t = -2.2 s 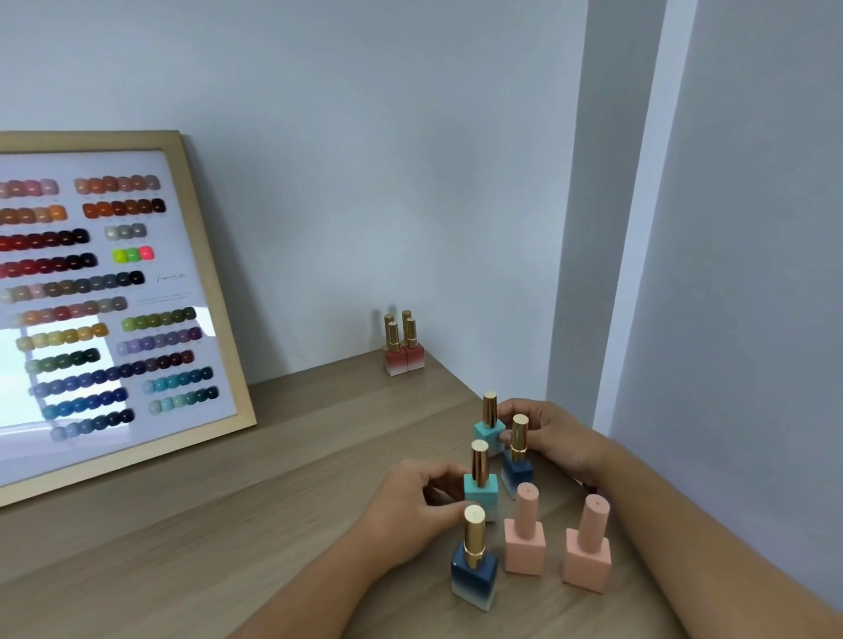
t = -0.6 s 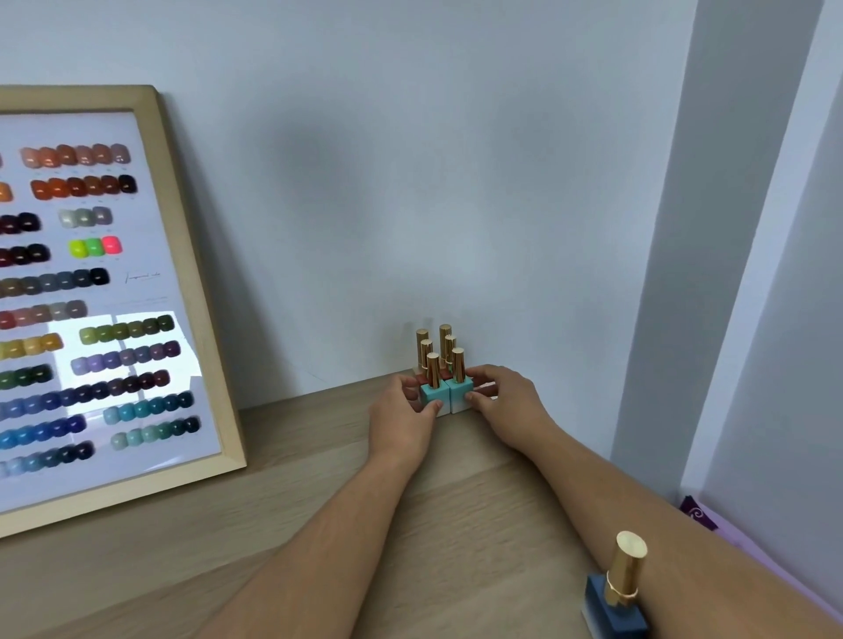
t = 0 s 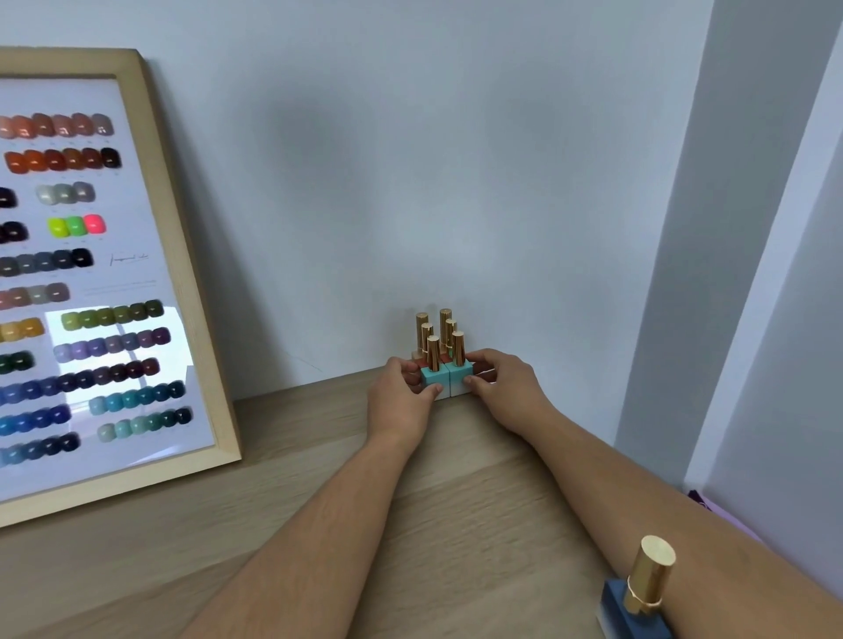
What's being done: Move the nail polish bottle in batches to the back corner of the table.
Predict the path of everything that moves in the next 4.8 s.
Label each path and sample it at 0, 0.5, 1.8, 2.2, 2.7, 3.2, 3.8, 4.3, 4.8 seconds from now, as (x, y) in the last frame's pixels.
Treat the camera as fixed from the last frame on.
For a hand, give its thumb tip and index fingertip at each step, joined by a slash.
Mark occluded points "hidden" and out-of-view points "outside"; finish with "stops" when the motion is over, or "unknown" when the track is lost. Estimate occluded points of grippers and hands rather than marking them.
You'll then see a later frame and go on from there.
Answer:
pink nail polish bottle: outside outside outside (490, 525) (440, 412) (452, 398) (444, 388) (439, 379) (436, 373)
pink nail polish bottle: outside outside outside (712, 551) (524, 398) (478, 392) (471, 382) (464, 376) (460, 369)
left hand: (438, 380)/(420, 365) (458, 446)/(440, 414) outside (483, 549)/(487, 520) (438, 417)/(436, 409) (449, 403)/(448, 386) (444, 396)/(425, 375) (441, 386)/(424, 370) (437, 382)/(419, 366)
right hand: (466, 374)/(463, 348) (529, 417)/(515, 396) outside (707, 561)/(708, 530) (516, 404)/(519, 395) (474, 399)/(471, 378) (475, 391)/(471, 362) (468, 385)/(465, 356) (463, 377)/(462, 350)

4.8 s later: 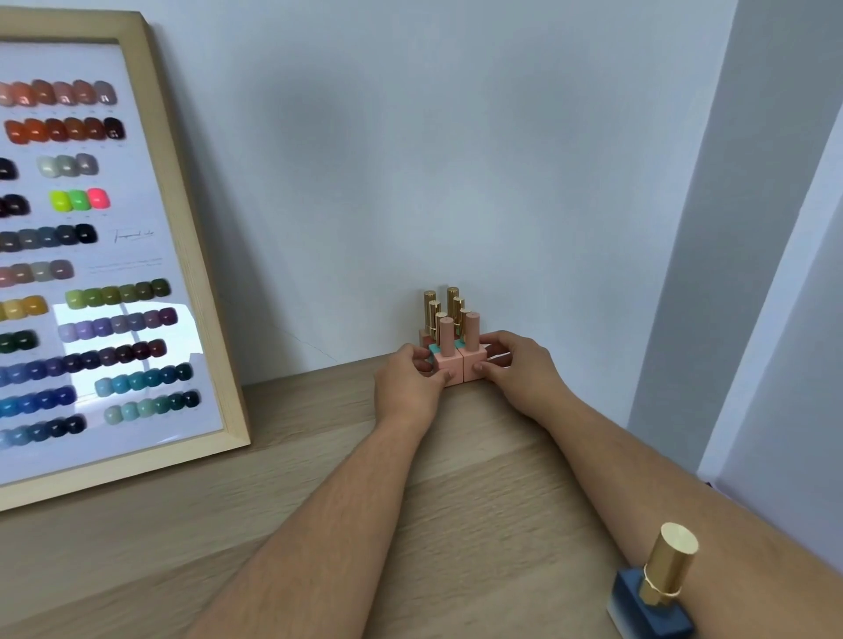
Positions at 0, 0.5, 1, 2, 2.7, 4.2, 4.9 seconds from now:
dark blue nail polish bottle with gold cap: outside outside outside outside (451, 385) (455, 363) (452, 357)
dark blue nail polish bottle with gold cap: (652, 601) (652, 601) (652, 601) (655, 567) (508, 380) (481, 361) (477, 354)
left hand: (450, 368)/(431, 352) (451, 405)/(441, 393) outside outside (461, 400)/(451, 387) (461, 375)/(435, 357) (458, 368)/(434, 355)
right hand: (476, 364)/(475, 336) (538, 376)/(530, 367) (733, 538)/(678, 525) (644, 570)/(653, 558) (507, 387)/(509, 376) (484, 368)/(485, 344) (482, 360)/(483, 337)

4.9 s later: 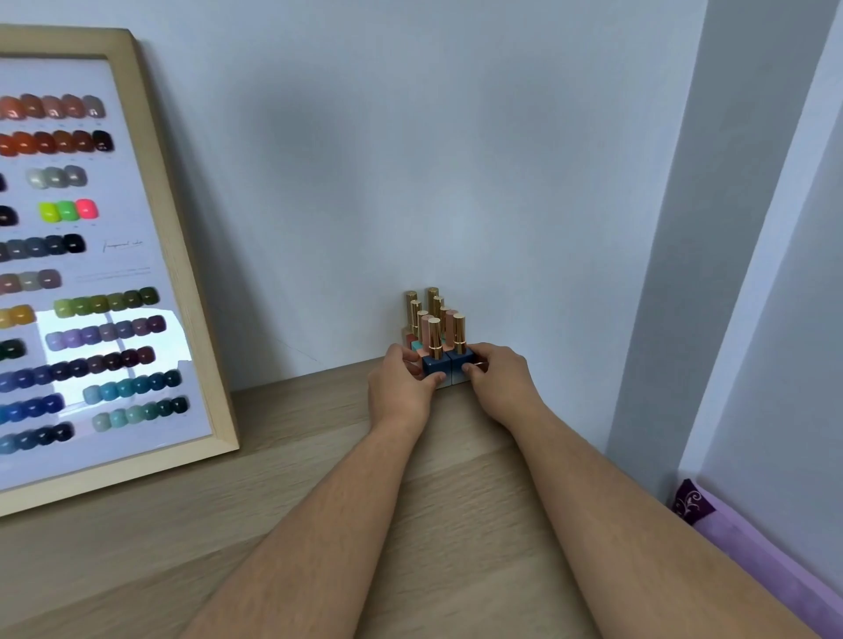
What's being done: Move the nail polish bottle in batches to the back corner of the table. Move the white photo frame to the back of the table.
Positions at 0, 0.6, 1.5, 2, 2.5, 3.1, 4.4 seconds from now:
dark blue nail polish bottle with gold cap: (436, 360) (434, 360) (229, 497) hidden hidden hidden hidden
dark blue nail polish bottle with gold cap: (461, 357) (459, 357) (270, 492) hidden hidden hidden hidden
left hand: (443, 371)/(420, 359) (443, 372)/(418, 361) outside unknown
right hand: (466, 363)/(468, 341) (471, 363)/(473, 342) outside unknown

